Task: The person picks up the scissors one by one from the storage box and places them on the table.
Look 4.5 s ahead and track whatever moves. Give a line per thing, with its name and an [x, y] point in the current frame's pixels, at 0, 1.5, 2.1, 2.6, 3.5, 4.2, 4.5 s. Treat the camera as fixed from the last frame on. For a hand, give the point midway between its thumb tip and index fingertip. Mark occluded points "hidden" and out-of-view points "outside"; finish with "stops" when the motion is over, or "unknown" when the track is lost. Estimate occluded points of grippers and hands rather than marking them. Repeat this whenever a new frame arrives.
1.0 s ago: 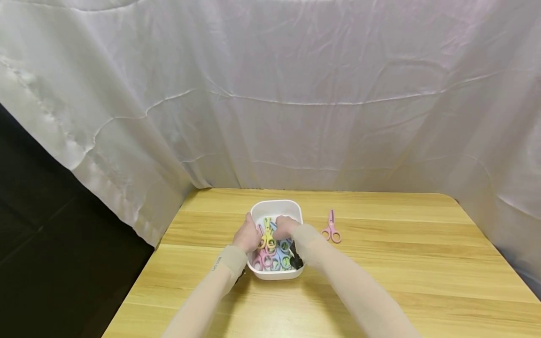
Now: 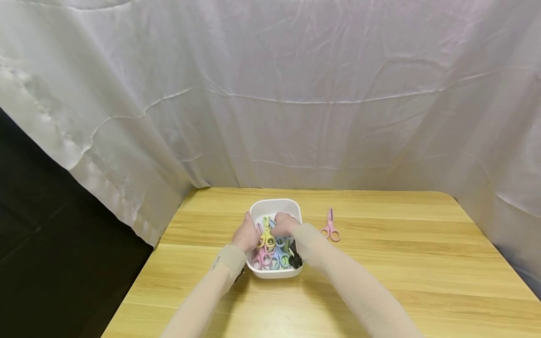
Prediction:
blue scissors: [275, 227] [274, 220] [275, 217] [282, 215] [294, 214] [302, 213] [306, 213]
right hand: [277, 232] [271, 215] [273, 212] [279, 208] [292, 205] [301, 206] [306, 207]

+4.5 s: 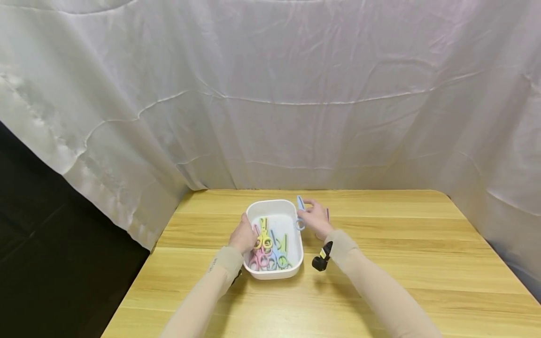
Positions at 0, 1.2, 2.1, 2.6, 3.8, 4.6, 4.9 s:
blue scissors: [303, 213] [321, 215] [342, 217] [351, 220] [359, 220] stops
right hand: [302, 207] [320, 211] [342, 214] [351, 216] [360, 218] [361, 221] [361, 222]

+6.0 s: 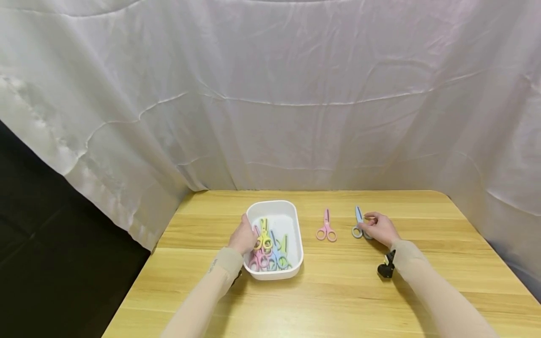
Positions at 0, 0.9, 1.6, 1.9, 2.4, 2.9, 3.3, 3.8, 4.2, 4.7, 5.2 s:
white plastic storage box: [273, 240] [273, 240] [273, 240] [273, 240] [273, 240] [273, 240] [273, 240] [275, 242] [276, 250] [279, 257] [278, 257]
left hand: [250, 224] [250, 224] [251, 224] [250, 224] [250, 224] [250, 224] [250, 225] [251, 226] [255, 231] [262, 226] [262, 225]
right hand: [362, 220] [364, 213] [351, 206] [343, 206] [331, 207] [323, 207] [314, 208] [296, 206] [274, 213] [258, 219] [259, 224]

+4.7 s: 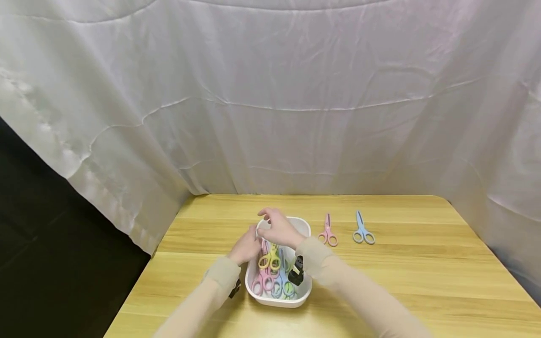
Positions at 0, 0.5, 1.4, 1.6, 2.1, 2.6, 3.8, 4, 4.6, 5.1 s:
yellow scissors: [271, 256] [271, 256] [271, 256] [271, 256] [262, 251] [262, 251] [264, 243] [264, 240] [266, 235] [267, 233]
right hand: [260, 222] [261, 227] [273, 239] [273, 241] [274, 245] [276, 243] [275, 244] [273, 243] [273, 239] [273, 233]

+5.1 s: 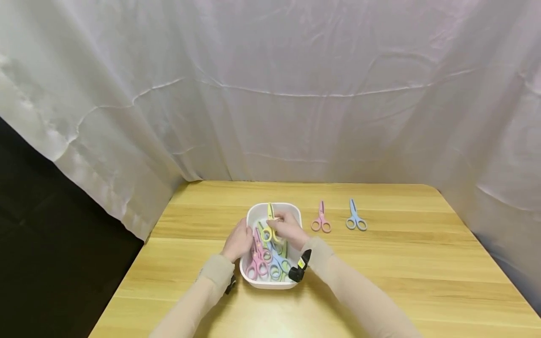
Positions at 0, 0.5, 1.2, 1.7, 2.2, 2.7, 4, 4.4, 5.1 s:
yellow scissors: [272, 224] [272, 226] [271, 227] [284, 221] [297, 217] [315, 216] [350, 218] [359, 217] [381, 217]
right hand: [268, 221] [269, 221] [271, 224] [282, 218] [297, 214] [315, 214] [352, 217] [359, 217] [381, 216]

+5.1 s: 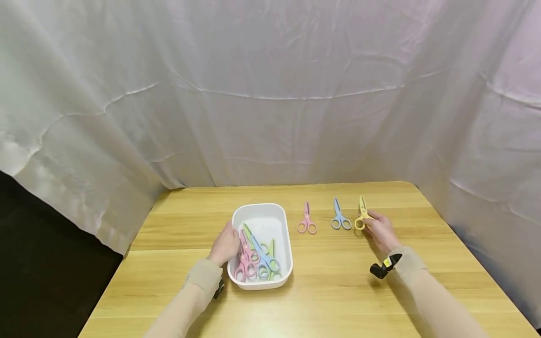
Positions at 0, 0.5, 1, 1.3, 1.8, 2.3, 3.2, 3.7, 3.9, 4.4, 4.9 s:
right hand: [364, 214] [370, 215] [370, 215] [371, 215] [370, 216] [371, 217] [372, 217] [368, 210] [351, 209] [317, 221] [312, 228]

